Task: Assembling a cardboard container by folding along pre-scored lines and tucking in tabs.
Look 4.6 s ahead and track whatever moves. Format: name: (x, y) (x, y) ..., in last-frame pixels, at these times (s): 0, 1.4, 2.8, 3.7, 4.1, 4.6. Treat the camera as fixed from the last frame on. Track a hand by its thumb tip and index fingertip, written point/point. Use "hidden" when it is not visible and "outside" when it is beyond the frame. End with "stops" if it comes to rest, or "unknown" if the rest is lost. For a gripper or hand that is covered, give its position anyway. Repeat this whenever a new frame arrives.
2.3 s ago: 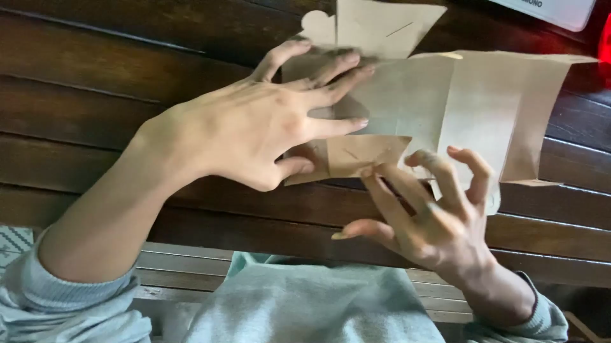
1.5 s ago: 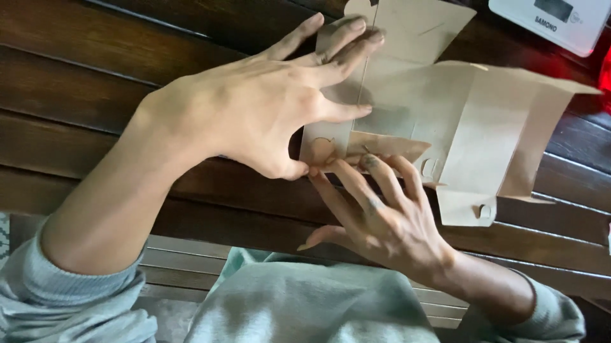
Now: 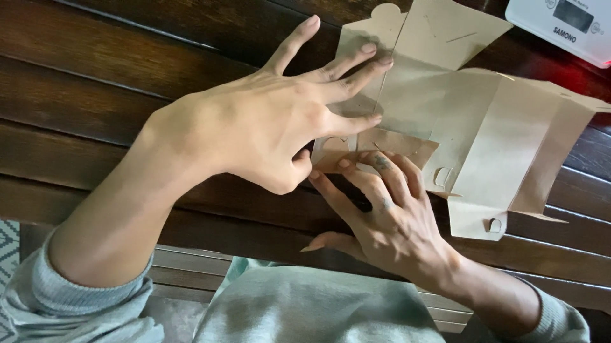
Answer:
brown cardboard box blank: (463, 131) (464, 130) (474, 127) (468, 125) (468, 128) (489, 137)
left hand: (296, 151)/(376, 121) (316, 181)/(375, 121) (325, 174)/(382, 121) (319, 173)/(378, 122) (343, 186)/(385, 122) (409, 99)/(395, 82)
right hand: (302, 245)/(315, 175) (306, 228)/(322, 169) (321, 224)/(338, 164) (338, 232)/(359, 170) (343, 243)/(364, 173) (340, 234)/(371, 171)

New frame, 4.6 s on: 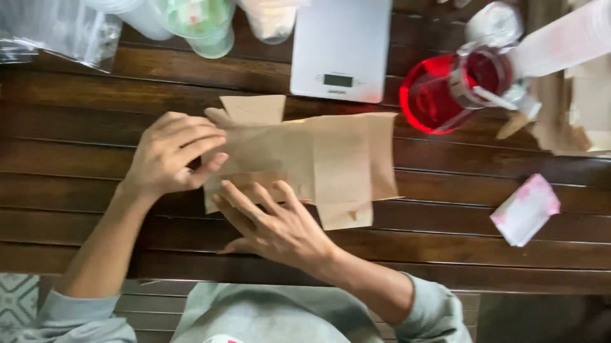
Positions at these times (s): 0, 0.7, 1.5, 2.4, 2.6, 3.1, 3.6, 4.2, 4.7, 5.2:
brown cardboard box blank: (304, 162) (302, 167) (254, 188) (194, 179) (192, 175) (198, 174) (197, 210) (253, 200) (265, 194) (265, 186)
left hand: (227, 151)/(224, 143) (225, 142)/(223, 137) (185, 224)/(178, 210) (171, 249)/(162, 251) (168, 243)/(161, 248) (161, 235)/(151, 244) (181, 330)/(167, 278) (184, 244)/(188, 246) (216, 227)/(203, 237) (201, 224)/(198, 225)
right hand: (223, 247)/(216, 197) (225, 236)/(222, 196) (222, 265)/(221, 248) (258, 238)/(248, 207) (268, 221)/(254, 183) (272, 207)/(263, 201) (218, 271)/(229, 260) (241, 231)/(248, 239) (239, 220)/(251, 227) (241, 214)/(248, 222)

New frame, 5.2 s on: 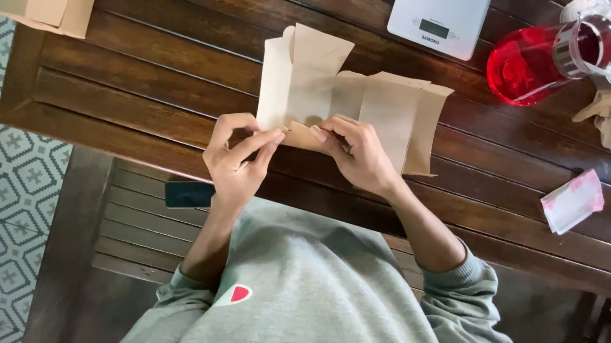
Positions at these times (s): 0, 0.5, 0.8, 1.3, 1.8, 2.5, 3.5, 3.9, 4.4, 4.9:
brown cardboard box blank: (351, 107) (354, 108) (354, 105) (354, 106) (358, 108) (360, 109) (364, 106) (364, 107) (365, 104) (355, 114)
left hand: (279, 131)/(280, 129) (289, 133)/(285, 135) (289, 132)/(280, 123) (289, 127)/(285, 117) (291, 127)/(284, 115) (281, 130)/(273, 103) (283, 132)/(279, 132) (281, 134)/(278, 134) (288, 135)/(283, 134) (268, 126)/(274, 120)
right hand: (318, 132)/(320, 143) (312, 133)/(313, 142) (313, 128)/(314, 141) (314, 129)/(317, 144) (300, 143)/(310, 139) (303, 144)/(310, 137) (305, 141)/(301, 130) (304, 143)/(299, 130) (301, 144)/(304, 139) (298, 169)/(303, 159)

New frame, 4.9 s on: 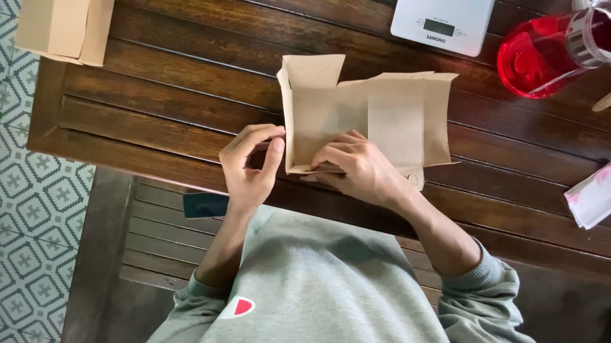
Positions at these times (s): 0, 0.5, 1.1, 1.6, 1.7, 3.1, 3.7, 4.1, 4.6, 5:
brown cardboard box blank: (365, 119) (346, 133) (309, 128) (268, 118) (264, 115) (273, 95) (268, 91) (270, 82) stops
left hand: (279, 137)/(284, 131) (302, 212)/(299, 165) (268, 197)/(276, 201) (273, 190)/(273, 197) (278, 188)/(278, 194) (325, 166)/(315, 133) (308, 149)/(315, 141) (320, 120)/(330, 116) (320, 110)/(334, 107) (328, 110)/(341, 100)
right hand: (311, 176)/(315, 166) (318, 196)/(316, 194) (320, 191)/(323, 191) (316, 210)/(298, 176) (310, 184)/(306, 156) (370, 109)/(371, 93) (334, 166)/(338, 159) (342, 137)/(350, 131) (346, 129)/(352, 128) (347, 133)/(351, 131)

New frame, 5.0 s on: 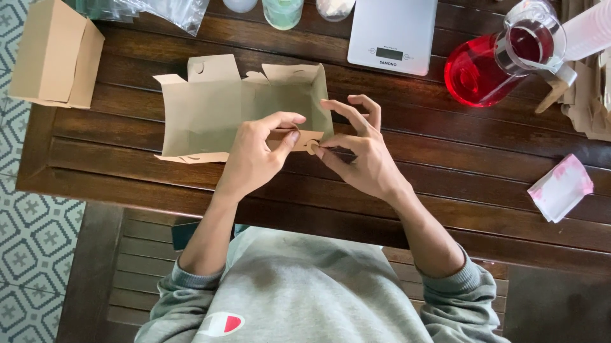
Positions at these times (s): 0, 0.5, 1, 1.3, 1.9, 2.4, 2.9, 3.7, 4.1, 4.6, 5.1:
brown cardboard box blank: (243, 111) (246, 106) (249, 96) (249, 97) (250, 98) (253, 98) (260, 98) (281, 86) (282, 85) (278, 85) (259, 115)
left hand: (296, 132)/(306, 122) (306, 131)/(314, 130) (310, 132)/(315, 135) (309, 135)/(314, 136) (306, 136)/(315, 133) (319, 146)/(325, 131) (272, 142)/(270, 140) (281, 134)/(299, 124) (282, 134)/(284, 134) (272, 138)/(275, 136) (251, 140)/(257, 145)
right hand: (315, 150)/(320, 149) (321, 144)/(325, 140) (324, 142)/(318, 120) (321, 140)/(318, 124) (317, 140)/(316, 122) (327, 134)/(333, 132) (329, 131)/(343, 128) (322, 129)/(326, 124) (331, 125)/(328, 115) (319, 138)/(322, 122) (327, 146)/(324, 122)

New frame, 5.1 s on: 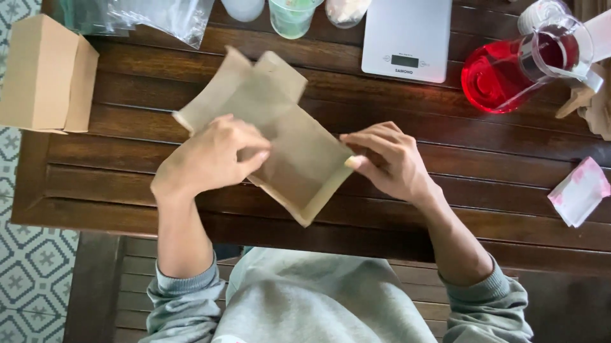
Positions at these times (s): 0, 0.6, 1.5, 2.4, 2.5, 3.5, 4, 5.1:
brown cardboard box blank: (272, 133) (284, 157) (375, 149) (365, 147) (365, 145) (365, 136) (364, 126) (365, 120)
left hand: (264, 159)/(269, 163) (293, 170)/(296, 149) (374, 147)/(385, 143) (296, 132)/(296, 136) (294, 132)/(296, 134) (304, 185)/(300, 186) (303, 159)/(293, 166) (315, 151)/(299, 150)
right hand: (349, 165)/(343, 139) (307, 262)/(298, 234) (329, 197)/(328, 190) (507, 301)/(487, 269) (511, 286)/(481, 255) (333, 186)/(337, 175) (348, 169)/(353, 165) (351, 169)/(350, 164)

